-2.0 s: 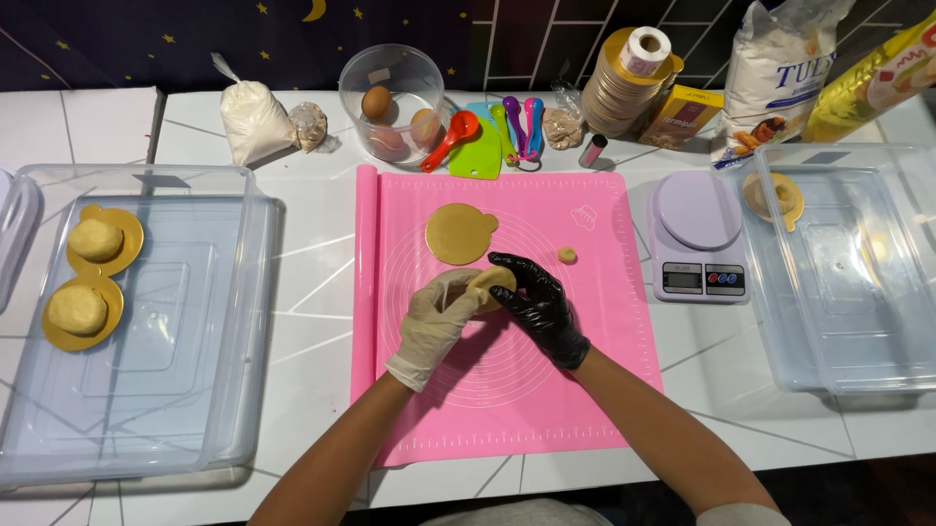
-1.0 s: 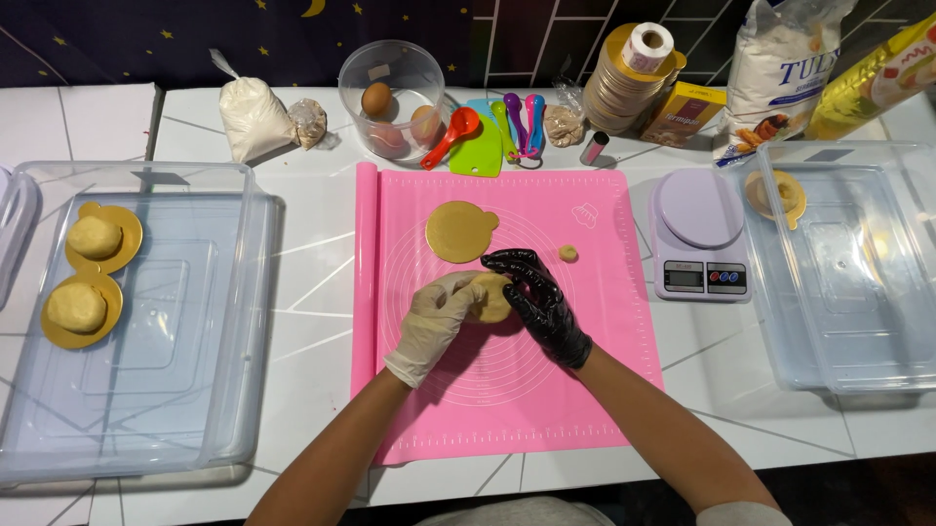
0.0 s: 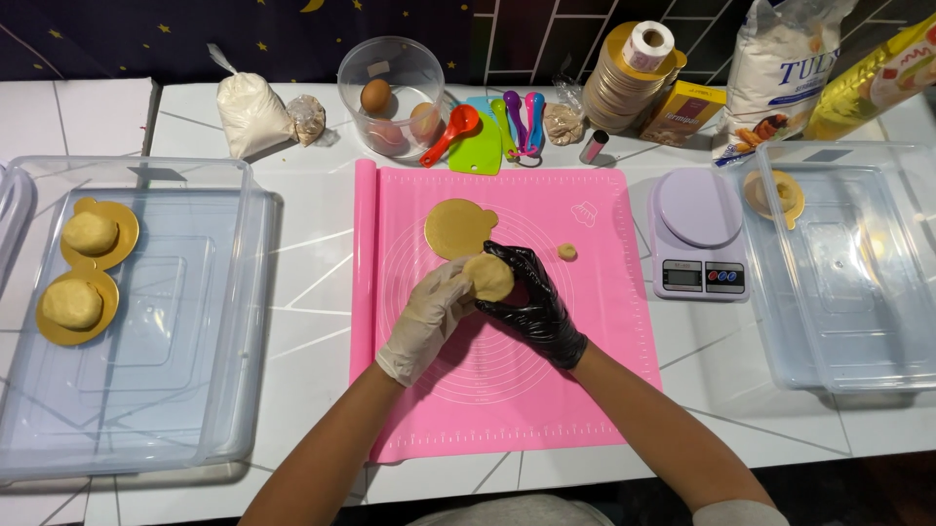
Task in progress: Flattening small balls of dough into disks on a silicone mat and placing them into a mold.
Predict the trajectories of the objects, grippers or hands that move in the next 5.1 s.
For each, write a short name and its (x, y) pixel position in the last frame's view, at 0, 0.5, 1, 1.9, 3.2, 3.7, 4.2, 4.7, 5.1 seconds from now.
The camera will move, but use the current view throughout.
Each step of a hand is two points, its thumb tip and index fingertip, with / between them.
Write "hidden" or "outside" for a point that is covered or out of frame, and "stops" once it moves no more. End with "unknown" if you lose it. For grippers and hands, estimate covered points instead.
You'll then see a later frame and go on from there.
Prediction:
round piece of dough: (487, 276) (484, 278) (477, 267) (486, 302) stops
left hand: (469, 276)/(476, 259) (472, 271)/(478, 250) (464, 266)/(475, 239) (469, 298)/(473, 280) (464, 321)/(451, 311) (465, 326)/(445, 323) (470, 341)/(452, 321) (477, 341)/(453, 309) (462, 326)/(453, 297)
right hand: (486, 310)/(502, 238) (469, 324)/(490, 246) (479, 300)/(500, 240) (487, 327)/(487, 279) (510, 321)/(512, 309) (479, 322)/(510, 313) (487, 287)/(482, 274) (472, 288)/(476, 271) (502, 293)/(493, 283)

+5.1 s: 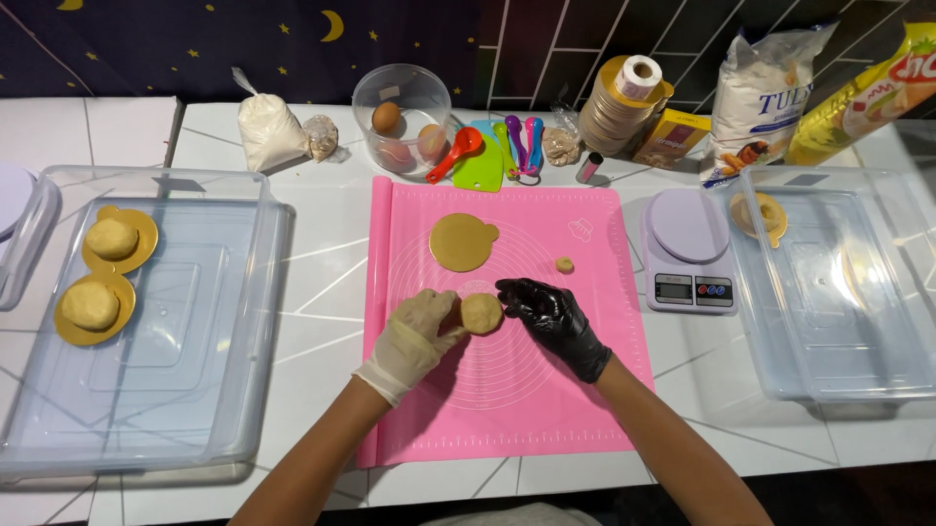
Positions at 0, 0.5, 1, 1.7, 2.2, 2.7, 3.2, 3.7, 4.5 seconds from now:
small pink and black tube: (589, 168) (589, 168) (589, 168) (589, 168) (589, 168) (589, 168) (589, 168) (583, 174) (562, 266)
left hand: (462, 335)/(454, 306) (444, 316)/(460, 294) (470, 339)/(467, 293) (463, 337)/(452, 315) (459, 338)/(450, 330) (482, 333)/(492, 297) (479, 340)/(488, 293) (486, 365)/(505, 317) (491, 364)/(500, 306)
right hand: (501, 300)/(493, 291) (519, 295)/(503, 291) (490, 335)/(489, 286) (500, 327)/(495, 294) (499, 333)/(503, 329) (495, 341)/(500, 335) (596, 175)/(609, 159) (583, 168)/(588, 158) (559, 268)/(560, 242)

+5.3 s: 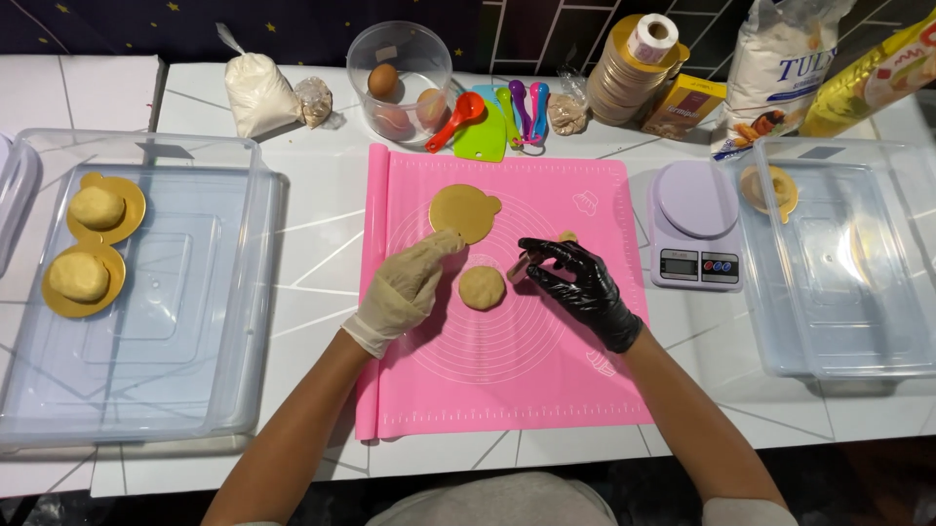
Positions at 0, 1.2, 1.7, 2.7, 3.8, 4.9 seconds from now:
small pink and black tube: (521, 267) (482, 274) (482, 276) (481, 276) (482, 279) hidden
right hand: (521, 266)/(519, 236) (486, 280)/(478, 258) (485, 283)/(476, 258) (484, 281)/(476, 271) (490, 286)/(482, 277) (487, 288)/(474, 269)

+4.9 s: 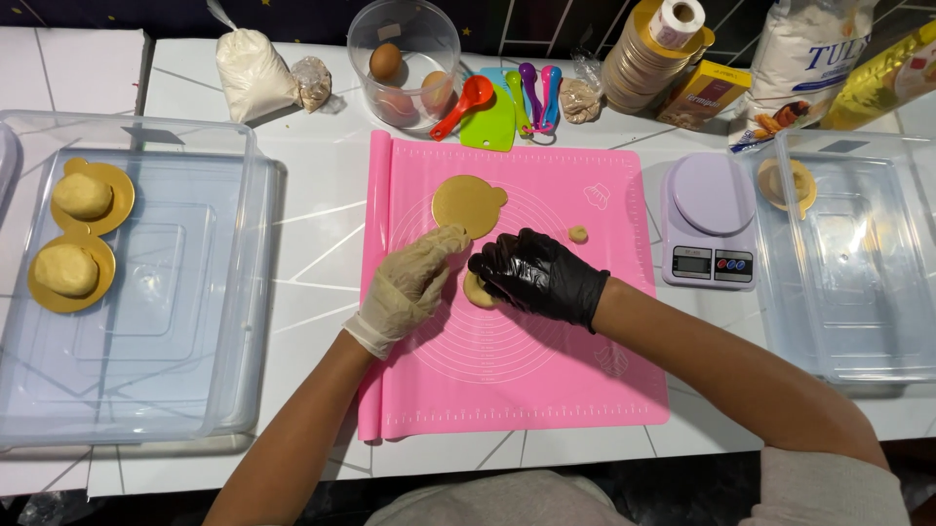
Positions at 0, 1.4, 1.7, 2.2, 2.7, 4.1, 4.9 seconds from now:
left hand: (449, 266)/(461, 240) (449, 264)/(460, 240) (450, 264)/(459, 239) (468, 284)/(475, 245) (478, 309)/(483, 252) stops
right hand: (492, 283)/(480, 264) (497, 287)/(487, 274) (486, 288)/(488, 272) (490, 282)/(473, 271) (489, 286)/(497, 264) (488, 291)/(509, 271) (486, 299)/(491, 268)

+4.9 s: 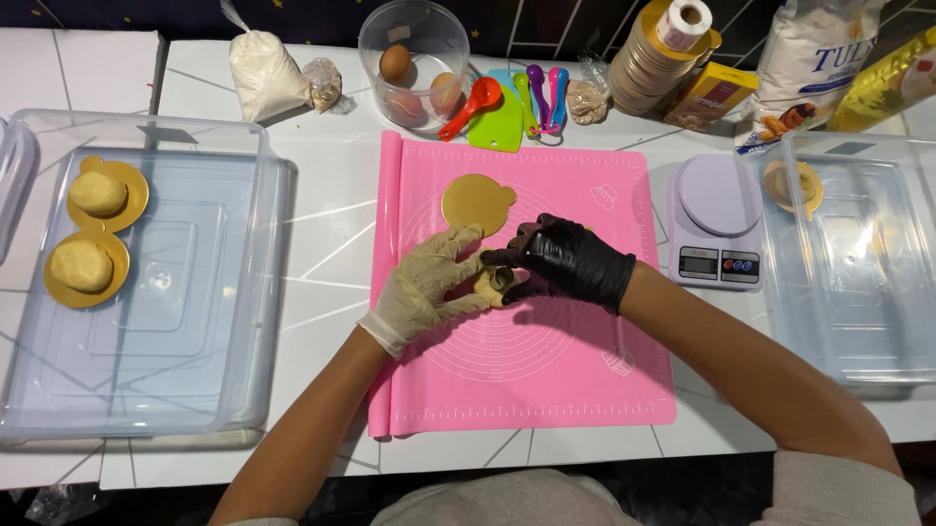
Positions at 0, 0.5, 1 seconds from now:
right hand: (493, 297)/(499, 266) (501, 279)/(509, 267) (508, 270)/(501, 261)

